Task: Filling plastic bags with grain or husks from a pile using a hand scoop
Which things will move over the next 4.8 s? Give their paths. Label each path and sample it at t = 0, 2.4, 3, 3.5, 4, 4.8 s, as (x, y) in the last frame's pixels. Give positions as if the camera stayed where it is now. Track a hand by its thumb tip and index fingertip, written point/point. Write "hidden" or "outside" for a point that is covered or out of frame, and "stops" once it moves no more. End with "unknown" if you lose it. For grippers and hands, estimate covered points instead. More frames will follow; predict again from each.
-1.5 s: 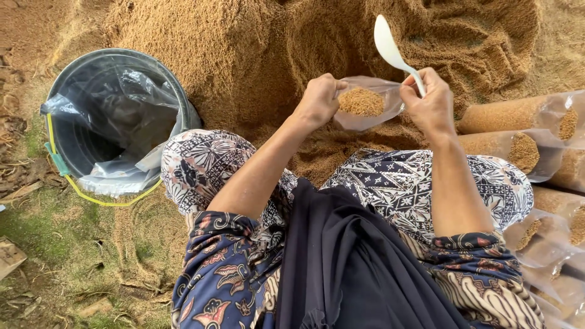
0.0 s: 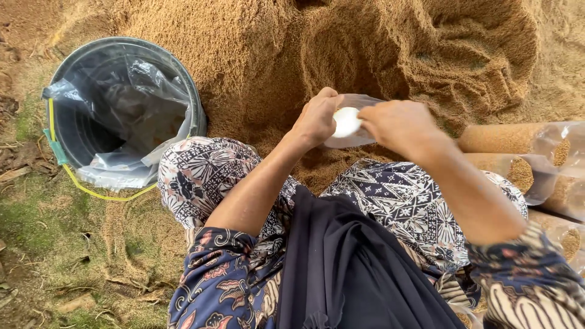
white plastic scoop: (351, 122) (337, 125) (340, 134) (368, 132) (379, 98) (337, 97)
clear plastic bag of husks: (352, 122) (347, 121) (348, 120) (349, 132) (352, 127) (338, 128)
left hand: (327, 112)/(343, 101) (324, 123)/(339, 99) (324, 123)/(340, 106) (336, 129)/(349, 115) (319, 127)/(338, 107) (319, 139)/(329, 120)
right hand: (364, 119)/(372, 123) (346, 122)/(341, 129) (348, 135)/(348, 136) (338, 124)/(339, 127) (401, 112)/(401, 108) (355, 104)/(352, 105)

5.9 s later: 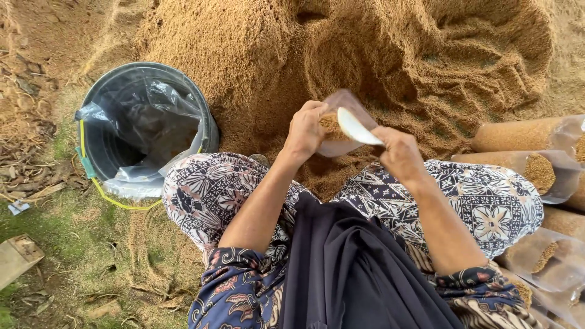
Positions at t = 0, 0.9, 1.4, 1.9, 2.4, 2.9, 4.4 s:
white plastic scoop: (358, 131) (365, 132) (332, 127) (333, 131) (334, 135) (337, 144) (341, 90)
clear plastic bag of husks: (340, 125) (345, 138) (347, 135) (346, 134) (338, 140) (336, 138) (344, 134)
left hand: (318, 127)/(332, 109) (316, 128)/(336, 114) (317, 133)/(330, 122) (320, 142)/(331, 124) (317, 136)/(329, 117) (318, 133)/(324, 117) (316, 132)/(330, 112)
right hand: (372, 146)/(365, 143) (388, 139)/(380, 128) (335, 135)/(340, 133) (325, 145)/(331, 143) (341, 143)/(338, 146) (347, 146)/(342, 143) (339, 94)/(343, 83)

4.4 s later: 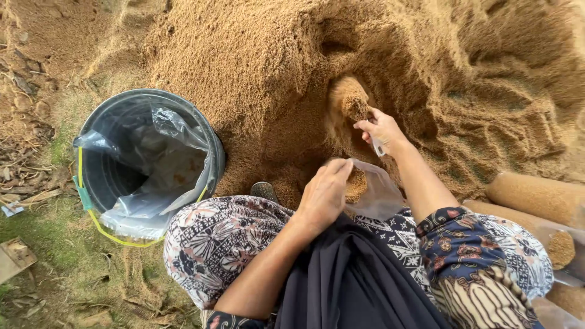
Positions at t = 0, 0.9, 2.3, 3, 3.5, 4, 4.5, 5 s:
white plastic scoop: (362, 119) (384, 166) (367, 116) (403, 156) (375, 170) (397, 151) (359, 127) (393, 119)
clear plastic bag of husks: (366, 189) (368, 181) (364, 184) (367, 183) (364, 184) (366, 181) (362, 177) (369, 180)
left hand: (334, 183)/(352, 160) (340, 171)/(350, 159) (341, 180)/(357, 158) (338, 172)/(352, 151) (337, 174)/(350, 152) (337, 182)/(353, 166) (337, 180)/(357, 156) (345, 168)/(359, 152)
right hand: (360, 124)/(365, 109) (415, 183)/(397, 160) (361, 121)/(363, 109) (413, 170)/(400, 138) (413, 178)/(380, 160) (407, 161)/(403, 149) (352, 116)/(352, 110) (405, 130)/(399, 108)

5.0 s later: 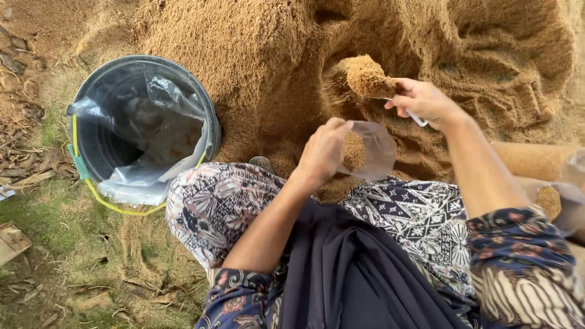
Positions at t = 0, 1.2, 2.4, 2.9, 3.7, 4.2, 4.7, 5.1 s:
white plastic scoop: (384, 93) (349, 141) (343, 139) (366, 162) (378, 135) (383, 110) (379, 116) (385, 116)
left hand: (339, 140)/(352, 124) (336, 145)/(353, 124) (340, 150)/(356, 125) (329, 149)/(345, 130) (335, 153)/(335, 117) (342, 143)/(358, 104) (342, 139)/(339, 100) (336, 145)/(342, 134)
right hand: (395, 102)/(389, 83) (363, 150)/(360, 144) (368, 151)/(364, 135) (374, 164)/(371, 161) (385, 154)/(380, 124) (384, 135)/(389, 102) (389, 137)/(388, 105) (397, 140)/(392, 123)

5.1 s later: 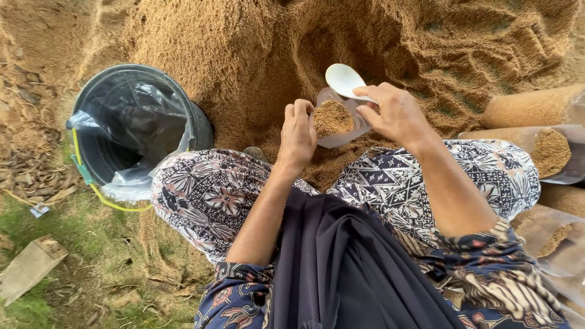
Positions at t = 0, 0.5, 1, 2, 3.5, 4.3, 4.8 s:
white plastic scoop: (348, 84) (342, 125) (338, 123) (368, 40) (340, 45) (352, 75) (381, 67)
clear plastic bag of husks: (336, 119) (336, 114) (335, 119) (340, 117) (336, 106) (340, 118) (334, 109)
left hand: (308, 123)/(311, 110) (306, 132)/(316, 128) (309, 128)/(319, 97) (315, 126)/(317, 94) (313, 120)/(323, 94) (314, 128)/(316, 97) (314, 127)/(321, 97)
right hand: (364, 105)/(357, 90) (354, 129)/(355, 126) (337, 126)/(343, 127) (394, 52)/(375, 19) (350, 54)/(345, 33) (381, 84)/(365, 65) (389, 83)/(391, 66)

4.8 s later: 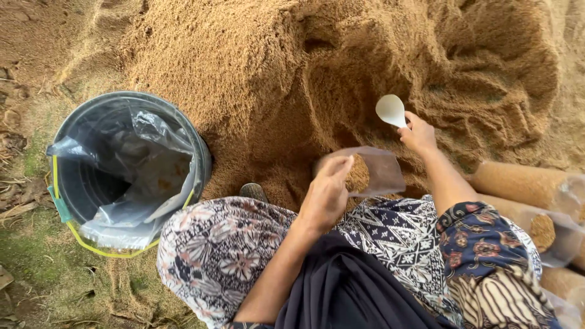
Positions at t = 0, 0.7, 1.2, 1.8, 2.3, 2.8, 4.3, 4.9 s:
white plastic scoop: (394, 113) (338, 107) (389, 128) (375, 159) (388, 116) (345, 109) (395, 122) (309, 129)
clear plastic bag of husks: (366, 173) (358, 174) (370, 177) (366, 182) (366, 173) (356, 163) (365, 178) (354, 172)
left hand: (342, 187)/(353, 157) (340, 191)/(356, 160) (340, 183)/(352, 156) (336, 182)/(344, 154) (338, 184)/(350, 155) (342, 185)/(357, 153) (337, 186)/(348, 160) (340, 195)/(357, 174)
right hand: (399, 131)/(402, 114) (343, 116)/(344, 99) (402, 142)/(389, 116) (404, 169)/(395, 159) (398, 127)/(397, 113) (350, 114)/(350, 107) (420, 140)/(418, 125) (327, 125)/(323, 128)

